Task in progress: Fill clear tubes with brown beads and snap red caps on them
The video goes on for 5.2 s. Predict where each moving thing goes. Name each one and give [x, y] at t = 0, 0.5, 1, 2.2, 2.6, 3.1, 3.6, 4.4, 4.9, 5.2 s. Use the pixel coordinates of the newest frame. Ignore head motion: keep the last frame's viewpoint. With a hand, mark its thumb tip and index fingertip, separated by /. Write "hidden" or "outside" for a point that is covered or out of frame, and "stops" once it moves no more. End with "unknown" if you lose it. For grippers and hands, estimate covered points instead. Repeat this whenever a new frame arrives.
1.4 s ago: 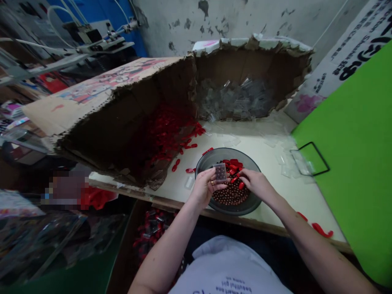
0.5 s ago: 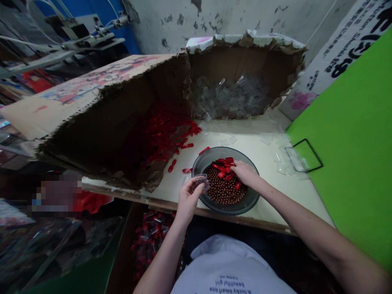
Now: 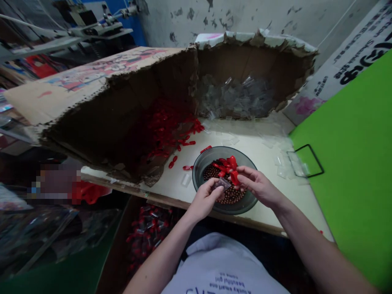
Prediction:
grey bowl of brown beads: [225, 180] [225, 180] [225, 180] [225, 180] [225, 180] [225, 180] [225, 180] [232, 178] [236, 177] [238, 177]
clear plastic tube: [222, 184] [225, 190] [225, 197] [229, 202] [229, 197] [190, 204] hidden hidden hidden hidden
red cap: [234, 177] [230, 188] [233, 197] [236, 202] [236, 195] [197, 200] hidden hidden hidden hidden
left hand: [224, 187]/[227, 187] [226, 193]/[226, 198] [231, 196]/[228, 203] [234, 187]/[227, 205] [231, 181]/[224, 198] [190, 192]/[188, 209] [148, 218]/[145, 217] [215, 183]/[208, 187] [223, 178]/[215, 183] [227, 181]/[218, 185]
right hand: [237, 178]/[232, 172] [231, 190]/[229, 184] [233, 186]/[229, 187] [233, 162]/[216, 166] [232, 171]/[216, 168] [250, 171]/[230, 169] [279, 169]/[287, 168] unknown

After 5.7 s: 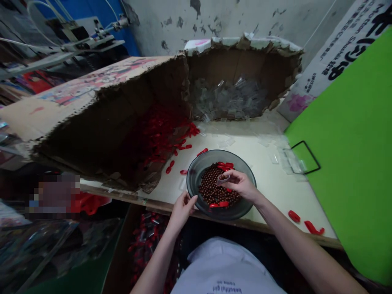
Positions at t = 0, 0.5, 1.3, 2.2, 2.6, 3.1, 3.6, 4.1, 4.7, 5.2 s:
clear plastic tube: [223, 178] [219, 171] [194, 184] [216, 191] [216, 194] [217, 200] [219, 189] [214, 188] [231, 204] [226, 208]
red cap: [224, 204] [224, 204] [217, 206] [224, 187] [222, 191] [224, 198] [227, 186] [220, 181] [238, 201] [233, 206]
left hand: [197, 194]/[191, 200] [216, 175]/[223, 169] [196, 180]/[199, 177] [221, 193]/[224, 193] [219, 196]/[222, 198] [220, 203]/[224, 204] [224, 193]/[228, 194] [219, 185]/[222, 187] [237, 199]/[234, 208] [233, 202]/[230, 214]
right hand: [223, 185]/[222, 177] [223, 178]/[225, 167] [221, 205]/[220, 203] [225, 186]/[220, 180] [222, 195]/[217, 187] [223, 200]/[217, 196] [227, 191]/[223, 182] [226, 188]/[219, 175] [233, 162]/[213, 159] [233, 170]/[216, 167]

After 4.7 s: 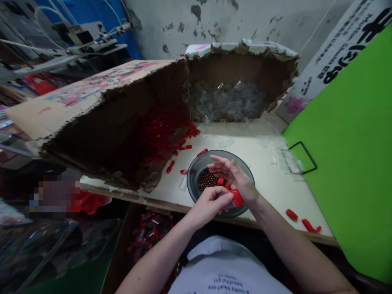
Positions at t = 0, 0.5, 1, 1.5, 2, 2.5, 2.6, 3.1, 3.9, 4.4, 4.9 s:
grey bowl of brown beads: [220, 183] [220, 183] [220, 183] [220, 183] [225, 180] [228, 179] [228, 179] [232, 176] [219, 184] stops
clear plastic tube: hidden hidden hidden hidden [241, 182] hidden hidden hidden [219, 177] [217, 173] [218, 179]
right hand: [232, 160]/[213, 158] [232, 168]/[215, 166] [272, 156]/[273, 154] [271, 162]/[271, 159] [244, 185]/[239, 179] [229, 174]/[223, 174] [231, 175]/[226, 176] [232, 186]/[232, 190] [221, 183]/[220, 176] [219, 177]/[218, 169] [224, 179]/[219, 171]

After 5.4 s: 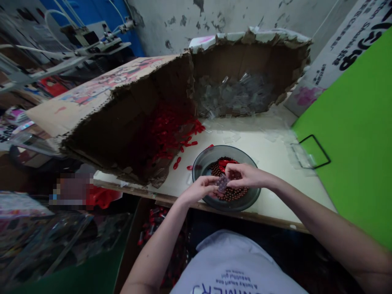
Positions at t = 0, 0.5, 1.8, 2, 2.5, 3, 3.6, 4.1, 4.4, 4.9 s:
grey bowl of brown beads: [226, 178] [226, 178] [226, 178] [226, 178] [226, 178] [226, 178] [226, 178] [226, 178] [228, 178] [234, 174]
clear plastic tube: [222, 184] [210, 177] [222, 182] [223, 182] [229, 200] [232, 196] [158, 198] hidden hidden hidden
red cap: hidden hidden [229, 178] [230, 180] [236, 196] [241, 193] [163, 193] hidden hidden hidden
clear plastic tube: hidden hidden hidden hidden hidden hidden hidden hidden [267, 156] [245, 178]
left hand: [223, 190]/[226, 183] [209, 179]/[208, 177] [224, 183]/[227, 179] [225, 184]/[229, 182] [232, 191]/[232, 198] [235, 187]/[231, 196] [171, 195]/[167, 194] [174, 201]/[175, 204] [204, 184]/[202, 186] [215, 177]/[210, 180]
right hand: [229, 186]/[229, 180] [238, 178]/[233, 179] [229, 183]/[228, 180] [230, 185]/[228, 182] [234, 165]/[228, 171] [234, 164]/[225, 170] [274, 152]/[272, 153] unknown

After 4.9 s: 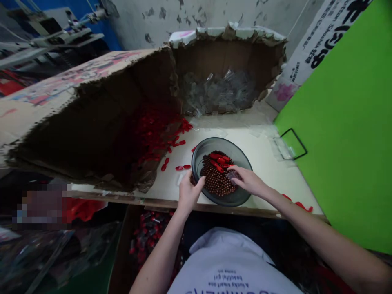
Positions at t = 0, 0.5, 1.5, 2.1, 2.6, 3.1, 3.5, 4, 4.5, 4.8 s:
clear plastic tube: [233, 175] [231, 174] [230, 172] hidden hidden [214, 176] [216, 170] [208, 170] [206, 171] [212, 176]
left hand: [204, 177]/[198, 179] [204, 175]/[197, 179] [204, 175]/[197, 178] [206, 174]/[199, 178] [211, 166]/[205, 175] [196, 179]/[194, 186] [193, 181]/[185, 172] [212, 178]/[210, 168] [210, 180]/[208, 168] [216, 183]/[214, 172]
right hand: [233, 178]/[227, 171] [234, 177]/[225, 169] [232, 175]/[228, 168] [228, 168]/[227, 171] [225, 185]/[220, 186] [215, 180]/[216, 174] [217, 175]/[219, 167] [218, 174]/[216, 174] unknown

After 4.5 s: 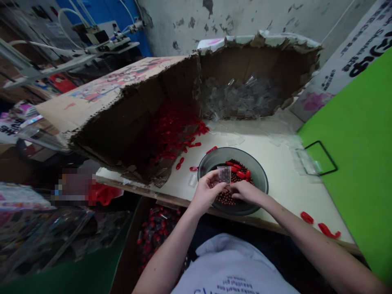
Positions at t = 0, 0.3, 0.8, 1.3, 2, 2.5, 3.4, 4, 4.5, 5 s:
clear plastic tube: [224, 174] [230, 180] [234, 181] [226, 180] [223, 182] [227, 182] stops
red cap: hidden hidden hidden hidden [227, 170] [224, 172] [231, 174] [232, 174] [233, 176] [235, 171]
left hand: [228, 183]/[226, 171] [234, 187]/[232, 177] [237, 189]/[236, 179] [227, 183]/[228, 177] [224, 182]/[224, 179] [228, 183]/[229, 181] [228, 182]/[228, 179] [229, 180]/[231, 179] [229, 182]/[232, 180] [231, 181]/[234, 180]

